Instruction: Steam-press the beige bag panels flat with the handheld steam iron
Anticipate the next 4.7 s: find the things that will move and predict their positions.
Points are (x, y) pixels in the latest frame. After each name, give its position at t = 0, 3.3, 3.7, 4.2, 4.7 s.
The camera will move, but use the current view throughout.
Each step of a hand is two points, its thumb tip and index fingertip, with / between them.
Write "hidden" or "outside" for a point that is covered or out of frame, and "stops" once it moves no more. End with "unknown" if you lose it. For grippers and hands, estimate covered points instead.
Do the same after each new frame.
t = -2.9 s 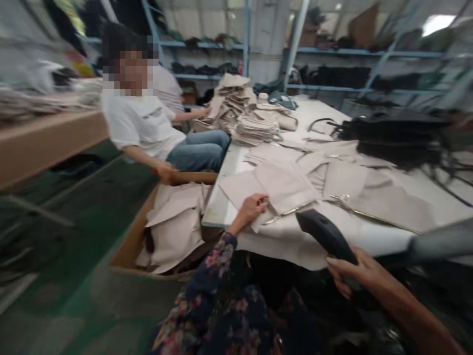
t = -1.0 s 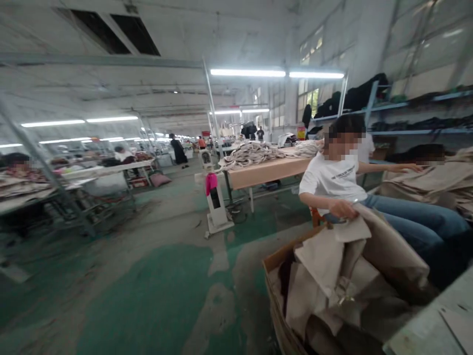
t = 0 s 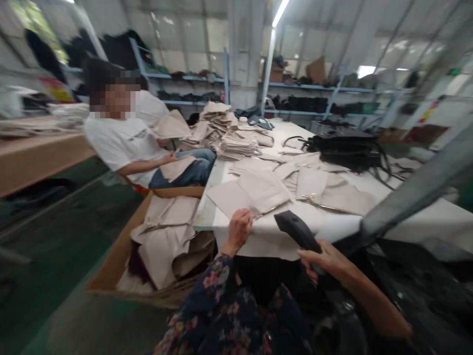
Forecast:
black handheld steam iron: (302, 234) (355, 240) (352, 235) (297, 211) (279, 216)
beige bag panel with gold zipper: (253, 194) (254, 168) stops
beige bag panel with gold zipper: (334, 192) (335, 189) (326, 185) (298, 195) (292, 201)
left hand: (254, 218)/(256, 217) (311, 195)/(306, 196) (296, 196)/(292, 199) (258, 195)/(258, 198) (257, 193)/(256, 198)
right hand: (298, 257)/(310, 270) (346, 249)/(349, 260) (344, 248)/(345, 256) (295, 227)/(298, 232) (281, 233)/(286, 238)

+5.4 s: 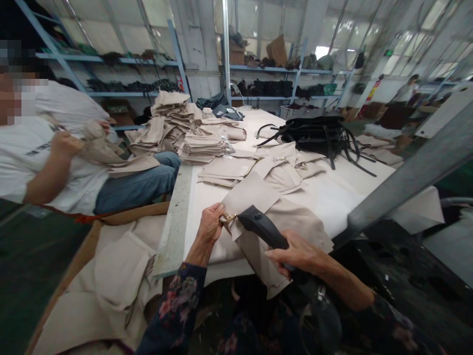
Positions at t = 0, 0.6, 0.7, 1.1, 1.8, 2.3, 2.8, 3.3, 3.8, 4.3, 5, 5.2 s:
black handheld steam iron: (264, 229) (264, 235) (262, 235) (253, 241) (239, 231) (251, 226) (279, 210) (257, 191) (284, 174) (295, 201) (277, 187) (268, 187)
beige bag panel with gold zipper: (279, 219) (260, 225) (261, 228) (260, 224) (262, 222) (263, 217) (255, 233) (256, 239) (259, 227) (259, 234) (258, 230) (256, 230)
left hand: (229, 205)/(226, 212) (218, 214)/(218, 212) (214, 217)/(215, 216) (216, 229)/(221, 225) (214, 215)/(217, 221) (216, 213)/(216, 219) (225, 222)/(227, 224) (245, 212)/(249, 213) (249, 213)/(248, 211) (255, 195)/(258, 195) (251, 194)/(255, 188) (251, 195)/(255, 189)
right hand: (264, 252)/(276, 259) (266, 258)/(271, 260) (263, 257)/(268, 260) (257, 265)/(265, 271) (239, 251)/(248, 256) (248, 245)/(256, 250) (272, 221)/(281, 229) (252, 198)/(259, 201) (278, 183)/(285, 187) (289, 212)/(298, 222) (275, 200)/(283, 209) (262, 195)/(270, 203)

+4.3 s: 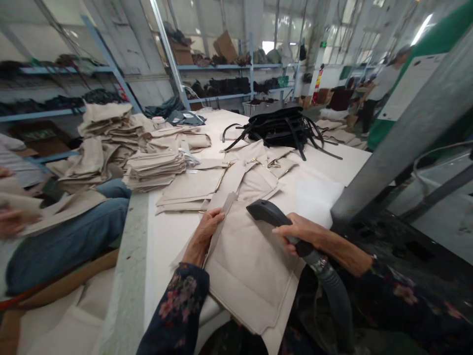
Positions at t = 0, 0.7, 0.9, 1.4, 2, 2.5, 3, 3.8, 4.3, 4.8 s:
black handheld steam iron: (275, 216) (251, 206) (241, 206) (236, 200) (287, 192) (332, 243) (295, 223) (297, 212) (300, 319) (274, 319)
beige bag panel with gold zipper: (244, 262) (242, 257) (239, 259) (234, 258) (244, 256) (234, 241) (227, 235) (225, 235) (230, 235) (229, 234)
left hand: (229, 215)/(233, 212) (224, 215)/(229, 205) (224, 216)/(229, 206) (222, 215)/(226, 205) (230, 218)/(237, 215) (247, 214)/(248, 203) (268, 236)/(262, 219) (268, 237)/(261, 220) (229, 253)/(230, 238) (226, 253)/(231, 241)
right hand: (271, 232)/(284, 240) (251, 224)/(263, 232) (236, 218)/(247, 225) (233, 215)/(244, 223) (279, 205)/(291, 210) (330, 265)/(346, 278) (293, 238)/(305, 245) (292, 225)/(303, 230) outside outside

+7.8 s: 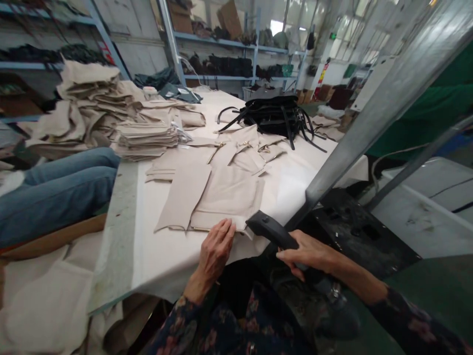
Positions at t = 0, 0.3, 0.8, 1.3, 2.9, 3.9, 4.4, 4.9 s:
black handheld steam iron: (273, 232) (268, 206) (223, 213) (199, 210) (213, 230) (213, 211) (177, 190) (166, 186)
beige bag panel with gold zipper: (214, 197) (213, 196) (219, 190) (212, 186) (212, 200) (210, 216) (207, 220) (205, 223)
left hand: (231, 235)/(239, 225) (230, 237)/(237, 227) (185, 211)/(186, 216) (181, 209)/(179, 215) (169, 215)/(168, 220) (174, 218)/(175, 211) (171, 196)/(171, 190) (170, 196)/(170, 191)
right hand: (278, 257)/(291, 263) (265, 229)/(277, 236) (225, 234)/(239, 238) (202, 227)/(214, 230) (215, 253)/(224, 252) (216, 238)/(234, 243) (175, 203)/(186, 205) (163, 202)/(177, 206)

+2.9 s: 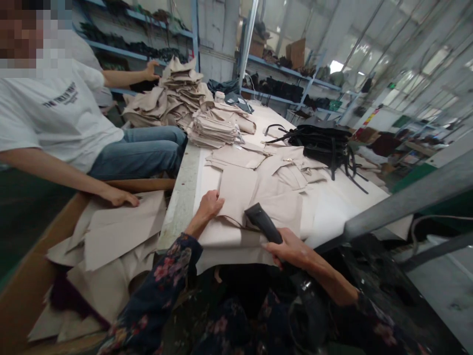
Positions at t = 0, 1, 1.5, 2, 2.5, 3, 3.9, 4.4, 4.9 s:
black handheld steam iron: (265, 224) (281, 208) (245, 181) (238, 175) (245, 178) (271, 175) (255, 176) (287, 198) (301, 231)
beige bag panel with gold zipper: (260, 199) (257, 213) (252, 214) (251, 216) (252, 216) (255, 212) (258, 214) (256, 211) (261, 209)
left hand: (223, 199)/(221, 203) (230, 203)/(229, 198) (229, 184)/(230, 179) (229, 184)/(229, 180) (230, 184)/(229, 180) (244, 199)/(250, 197) (254, 214)/(254, 218) (251, 234)/(251, 225) (251, 224)/(255, 233)
right hand: (263, 244)/(270, 247) (281, 230)/(293, 240) (242, 191)/(248, 195) (233, 187)/(240, 194) (241, 192)/(249, 199) (266, 185)/(274, 191) (252, 182)/(258, 186) (283, 209)/(291, 218) (303, 258)/(313, 269)

